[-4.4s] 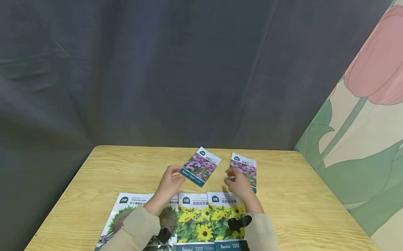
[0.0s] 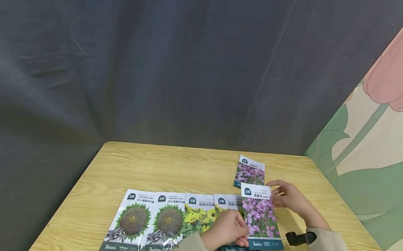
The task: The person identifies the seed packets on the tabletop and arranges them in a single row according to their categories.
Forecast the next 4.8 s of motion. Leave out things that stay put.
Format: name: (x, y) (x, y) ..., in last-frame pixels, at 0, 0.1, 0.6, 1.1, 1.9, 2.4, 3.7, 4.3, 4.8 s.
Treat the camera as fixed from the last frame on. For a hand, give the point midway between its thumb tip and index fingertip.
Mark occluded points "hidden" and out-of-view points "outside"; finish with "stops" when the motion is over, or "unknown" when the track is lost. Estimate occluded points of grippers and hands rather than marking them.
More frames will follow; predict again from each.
pink cosmos seed packet: (261, 216) (261, 218) (262, 220) (261, 224) stops
left hand: (253, 231) (255, 234) (257, 238) (256, 239) (256, 237) (257, 239) (240, 188) (234, 179) (237, 179)
right hand: (273, 192) (274, 194) (275, 199) (274, 202) (272, 202) (273, 203) (273, 184) (265, 185) (261, 181)

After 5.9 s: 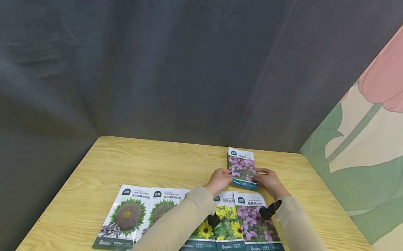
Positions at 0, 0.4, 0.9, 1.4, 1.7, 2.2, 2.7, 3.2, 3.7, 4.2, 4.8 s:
pink cosmos seed packet: (242, 168) (249, 168) (254, 174) (266, 186) (271, 196) (278, 208) (281, 216) (281, 220) (280, 221) (279, 221) hidden
left hand: (236, 175) (241, 181) (249, 186) (259, 199) (263, 209) (274, 222) (281, 233) (281, 240) (277, 239) (280, 241) unknown
right hand: (258, 174) (264, 173) (271, 178) (281, 175) (286, 177) (289, 186) (292, 196) (291, 199) stops

